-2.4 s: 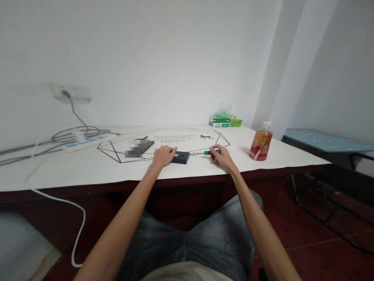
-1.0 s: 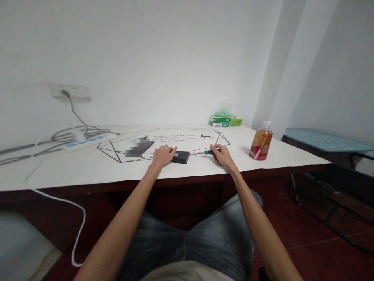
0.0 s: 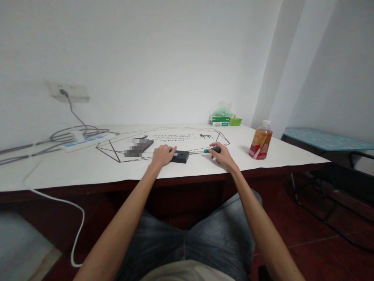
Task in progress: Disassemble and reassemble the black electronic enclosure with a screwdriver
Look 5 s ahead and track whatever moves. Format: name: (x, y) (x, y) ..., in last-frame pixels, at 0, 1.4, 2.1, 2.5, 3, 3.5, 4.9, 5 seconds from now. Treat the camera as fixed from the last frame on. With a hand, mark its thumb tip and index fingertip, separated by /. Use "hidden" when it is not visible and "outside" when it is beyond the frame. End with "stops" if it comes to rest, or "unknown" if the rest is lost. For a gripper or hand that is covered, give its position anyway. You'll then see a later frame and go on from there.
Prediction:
black enclosure case: (176, 156) (168, 155) (168, 155) (175, 156) (175, 155) (173, 154) stops
left hand: (176, 148)/(173, 152) (192, 151)/(193, 152) (188, 146)/(189, 145) (177, 155)/(172, 150) (179, 159)/(172, 150) (179, 157)/(169, 150) stops
right hand: (208, 150)/(210, 147) (212, 151)/(213, 149) (214, 149)/(217, 148) (208, 154)/(210, 153) (207, 154)/(210, 153) (206, 151)/(209, 153) (203, 158)/(207, 159) (204, 157)/(206, 158)

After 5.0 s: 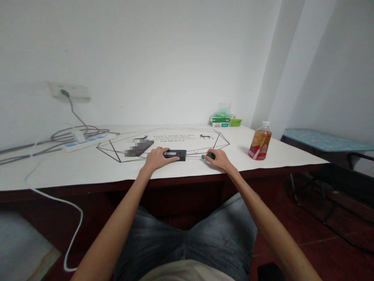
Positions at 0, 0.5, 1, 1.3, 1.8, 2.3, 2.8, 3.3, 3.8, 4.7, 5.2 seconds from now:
left hand: (179, 158)/(169, 150) (179, 158)/(169, 150) (179, 157)/(169, 151) (179, 158)/(170, 151) (179, 158)/(170, 151) (179, 158)/(170, 151) (179, 158)/(170, 151) (179, 158)/(169, 151) (179, 158)/(170, 151) (179, 158)/(170, 151) (183, 161)/(178, 152)

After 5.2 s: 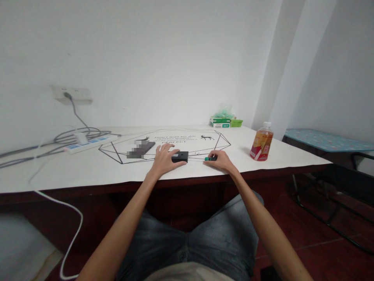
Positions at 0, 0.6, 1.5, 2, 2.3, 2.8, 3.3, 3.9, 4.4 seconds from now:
left hand: (185, 162)/(180, 153) (191, 161)/(189, 153) (191, 161)/(189, 153) (191, 161)/(188, 153) (191, 161)/(188, 153) (191, 161)/(188, 153) (191, 161)/(189, 153) stops

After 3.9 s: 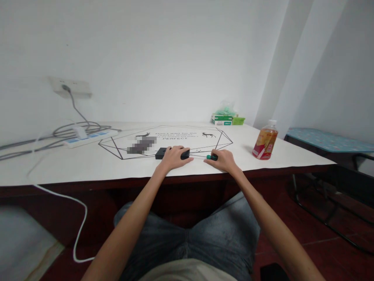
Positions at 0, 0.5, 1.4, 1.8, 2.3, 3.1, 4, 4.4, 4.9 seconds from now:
green-handled screwdriver: (211, 157) (211, 156) (216, 152) (217, 146) (215, 142) (206, 148) (206, 148) (206, 148) (211, 145)
black enclosure case: (172, 154) (172, 153) (170, 154) (175, 153) (173, 142) (176, 147) (180, 142) stops
enclosure base with green circuit board: hidden hidden hidden hidden hidden hidden (165, 158) (175, 156) (176, 155)
left hand: (193, 158)/(190, 150) (190, 154)/(191, 153) (194, 148)/(195, 148) (181, 159)/(179, 148) (175, 136)/(176, 139) (165, 142)/(177, 140) (170, 149)/(168, 148) (181, 141)/(183, 143) (180, 149)/(178, 150)
right hand: (206, 160)/(212, 158) (206, 159)/(212, 158) (210, 152)/(218, 157) (217, 148)/(218, 150) (208, 145)/(214, 144) (181, 146)/(191, 156) (186, 142)/(187, 145) (201, 138)/(202, 138) (212, 147)/(216, 148)

